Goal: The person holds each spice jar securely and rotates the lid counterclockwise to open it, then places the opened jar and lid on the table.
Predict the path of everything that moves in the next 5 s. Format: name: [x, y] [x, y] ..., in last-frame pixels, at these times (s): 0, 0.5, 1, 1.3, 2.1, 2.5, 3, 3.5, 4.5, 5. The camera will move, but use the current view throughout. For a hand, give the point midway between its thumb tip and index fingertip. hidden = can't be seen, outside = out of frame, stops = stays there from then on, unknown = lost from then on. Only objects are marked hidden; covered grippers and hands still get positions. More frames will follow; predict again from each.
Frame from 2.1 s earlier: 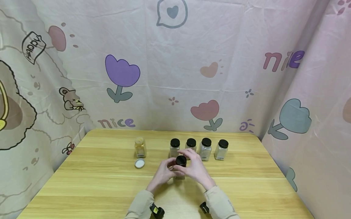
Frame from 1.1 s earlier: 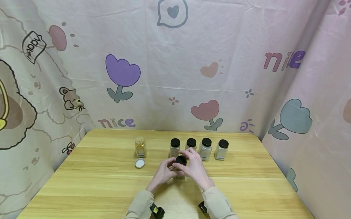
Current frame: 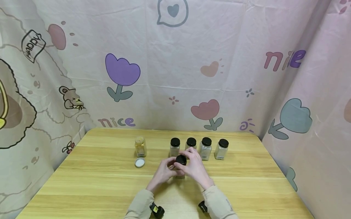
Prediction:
glass jar of brown spice: [180, 171] [180, 171] [180, 171] [181, 171] [180, 170] [179, 169] [173, 165] [165, 160] [158, 149] [157, 147]
black screw lid: [181, 159] [181, 159] [181, 160] [181, 159] [182, 159] [184, 156] [184, 156] [180, 160] [176, 162] [174, 163]
left hand: [179, 169] [179, 169] [179, 169] [179, 169] [180, 168] [179, 167] [172, 164] [162, 158] [153, 147] [150, 147]

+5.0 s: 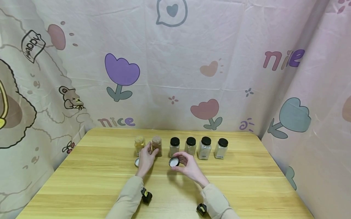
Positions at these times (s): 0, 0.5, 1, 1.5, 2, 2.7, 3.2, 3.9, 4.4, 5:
black screw lid: [174, 162] [170, 162] [162, 162] [158, 164] stops
left hand: [149, 146] [144, 149] [135, 149] [131, 150] [132, 150] [133, 150] [133, 151] [143, 152] [156, 152] [166, 151]
right hand: [168, 164] [164, 163] [157, 163] [153, 164] [152, 163] [153, 163] [158, 158] [167, 153] [176, 153] [186, 155]

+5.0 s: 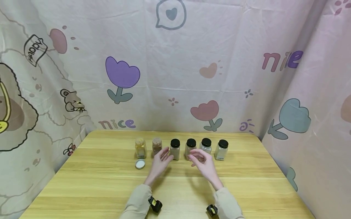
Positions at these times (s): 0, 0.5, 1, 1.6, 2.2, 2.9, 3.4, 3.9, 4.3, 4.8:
glass jar of pale spice: [175, 151] [175, 151] [174, 152] [177, 156] [179, 167] [181, 174] stops
black screw lid: [175, 143] [175, 143] [175, 143] [177, 148] [179, 158] [183, 164] stops
left hand: [166, 152] [170, 149] [170, 149] [174, 153] [177, 164] [180, 173] stops
right hand: [186, 156] [188, 156] [187, 156] [187, 157] [185, 159] [176, 165] stops

